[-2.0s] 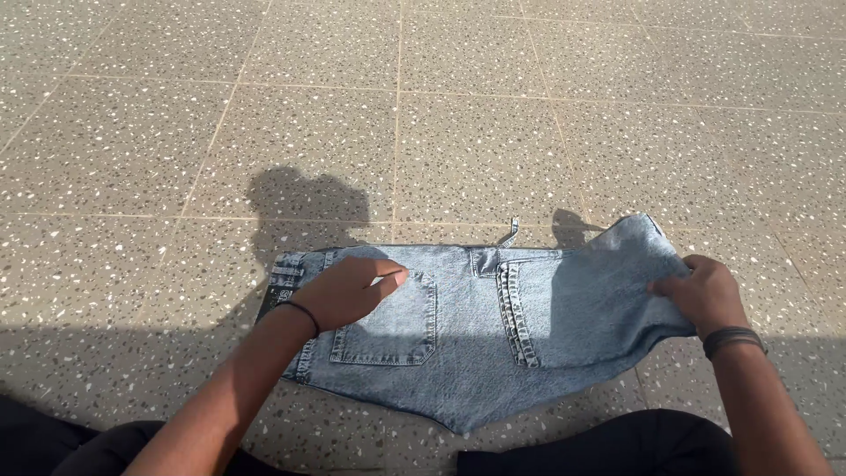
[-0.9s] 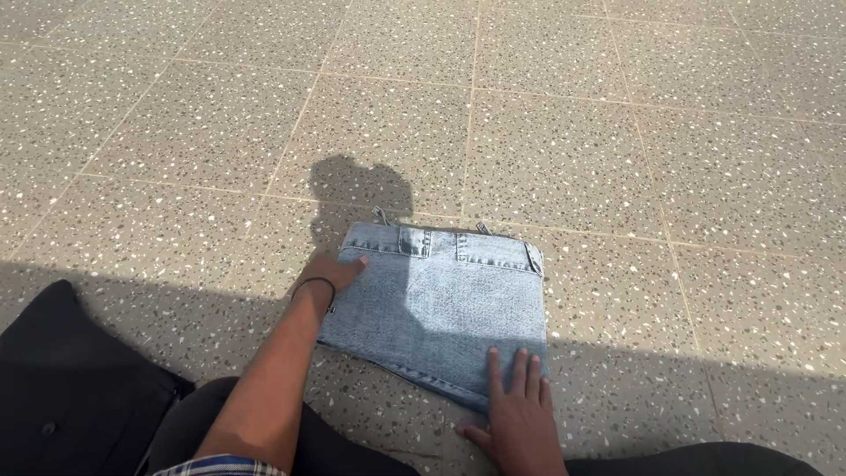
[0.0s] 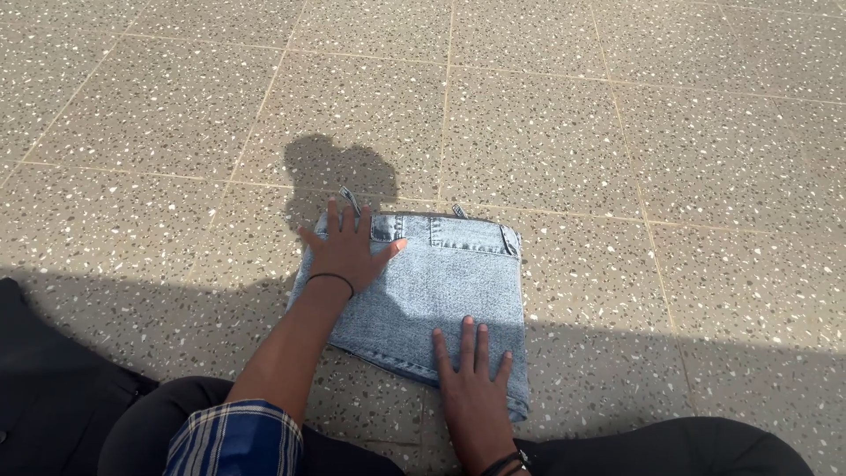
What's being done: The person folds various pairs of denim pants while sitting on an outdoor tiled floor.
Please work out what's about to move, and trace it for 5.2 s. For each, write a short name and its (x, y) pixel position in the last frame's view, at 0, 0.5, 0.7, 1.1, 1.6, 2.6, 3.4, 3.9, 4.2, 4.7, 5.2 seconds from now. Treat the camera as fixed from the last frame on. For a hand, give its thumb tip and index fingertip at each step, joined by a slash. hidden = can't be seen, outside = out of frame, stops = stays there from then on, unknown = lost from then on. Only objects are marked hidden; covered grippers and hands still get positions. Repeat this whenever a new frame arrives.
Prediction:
light blue denim jeans: (416, 301) (416, 301) (398, 295) (471, 280) (469, 303) (459, 291) stops
left hand: (403, 247)/(363, 206) (319, 328)/(332, 272) (320, 316)/(330, 279) (332, 239)/(323, 201) (379, 290)/(345, 295) (397, 285)/(385, 254) (436, 290)/(416, 249) (464, 276)/(436, 236) (447, 272)/(418, 231) stops
right hand: (461, 380)/(438, 329) (477, 380)/(466, 324) (502, 377)/(495, 349) (647, 254)/(647, 244) (466, 308)/(516, 268) (408, 362)/(438, 302) (486, 315)/(537, 292) (487, 319)/(534, 293) (483, 313)/(528, 284) (464, 256)/(502, 228) (492, 286)/(543, 262)

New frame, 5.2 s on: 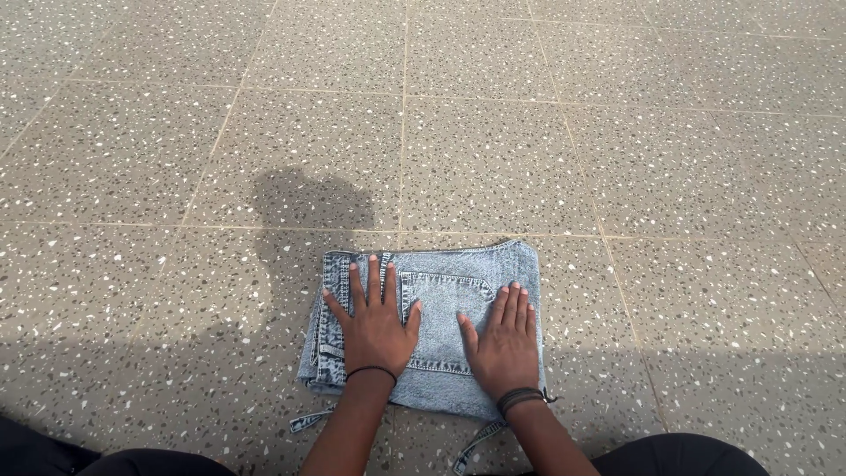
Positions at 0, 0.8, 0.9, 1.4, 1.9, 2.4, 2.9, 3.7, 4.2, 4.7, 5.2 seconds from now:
light blue denim jeans: (428, 328) (428, 328) (428, 328) (428, 328) (428, 328) (428, 328) (428, 328) (428, 328) (434, 334) (426, 341) (380, 312)
left hand: (416, 303)/(387, 263) (415, 303)/(385, 266) (414, 303)/(386, 264) (408, 309)/(387, 265) (446, 310)/(440, 267) (455, 295)/(417, 262) (421, 325)/(376, 285) (420, 323)/(378, 284) (342, 326)/(298, 316) (347, 317)/(313, 317) (362, 373)/(358, 388)
right hand: (463, 316)/(511, 287) (448, 350)/(489, 303) (450, 348)/(486, 304) (451, 348)/(486, 303) (452, 354)/(475, 305) (451, 356)/(475, 308) (455, 349)/(476, 303) (439, 343)/(475, 301) (503, 366)/(556, 348) (511, 364)/(508, 355) (567, 316)/(560, 320)

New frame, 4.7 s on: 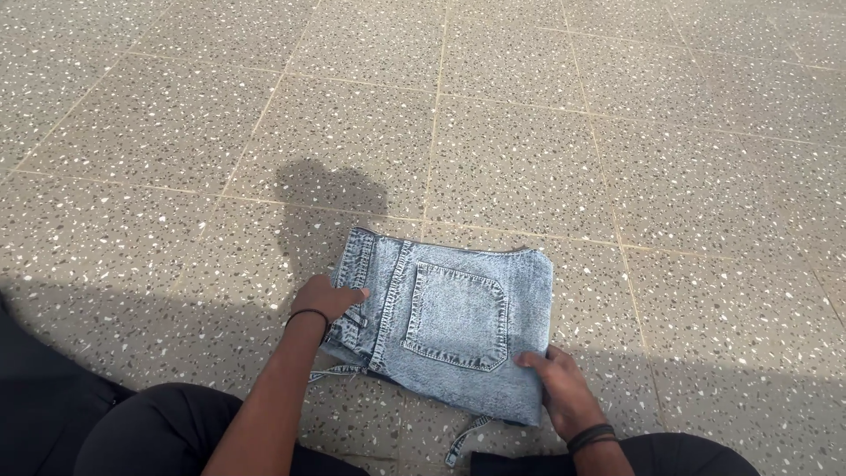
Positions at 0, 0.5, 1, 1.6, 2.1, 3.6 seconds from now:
light blue denim jeans: (443, 324) (402, 292) (413, 314) (267, 308) outside (8, 402)
left hand: (367, 297)/(335, 295) (378, 350)/(372, 364) (366, 355)/(335, 367) (192, 304)/(198, 281) outside (354, 305)/(329, 237)
right hand: (522, 356)/(519, 349) (582, 314)/(574, 319) (476, 339)/(497, 339) (392, 245)/(384, 243) (4, 392)/(65, 369) (500, 337)/(570, 261)

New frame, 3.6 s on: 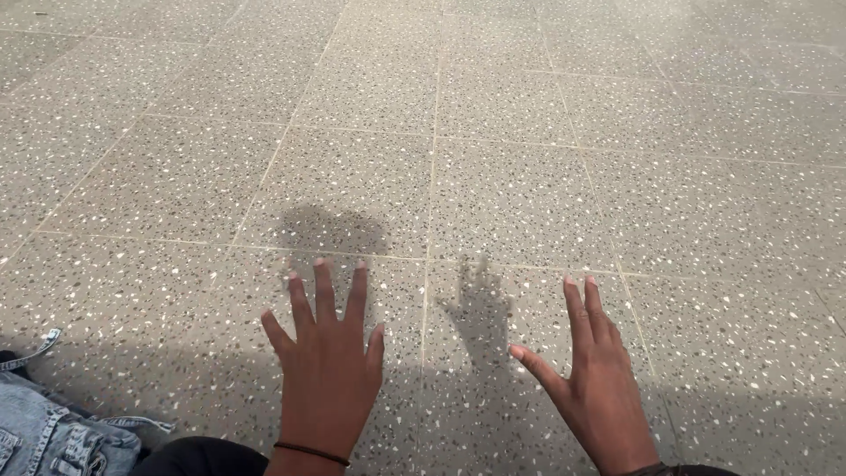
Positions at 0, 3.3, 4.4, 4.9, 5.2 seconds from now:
dark gray washed jeans: hidden outside outside outside (700, 405)
left hand: (371, 327)/(346, 263) (433, 376)/(404, 327) stops

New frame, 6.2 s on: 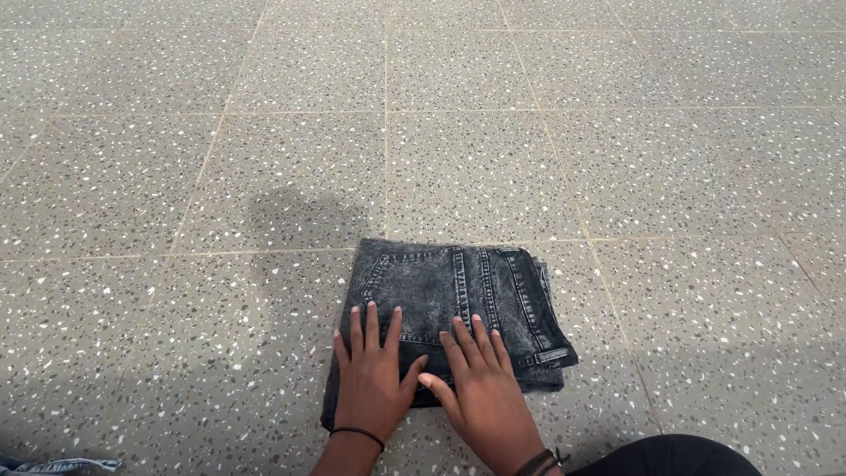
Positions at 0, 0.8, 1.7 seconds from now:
dark gray washed jeans: (443, 324) (441, 325) (384, 331)
left hand: (414, 357)/(384, 307) (512, 385)/(493, 332) (151, 348)/(124, 354)
right hand: (424, 380)/(448, 333) (568, 330)/(565, 332) (546, 330)/(584, 312)

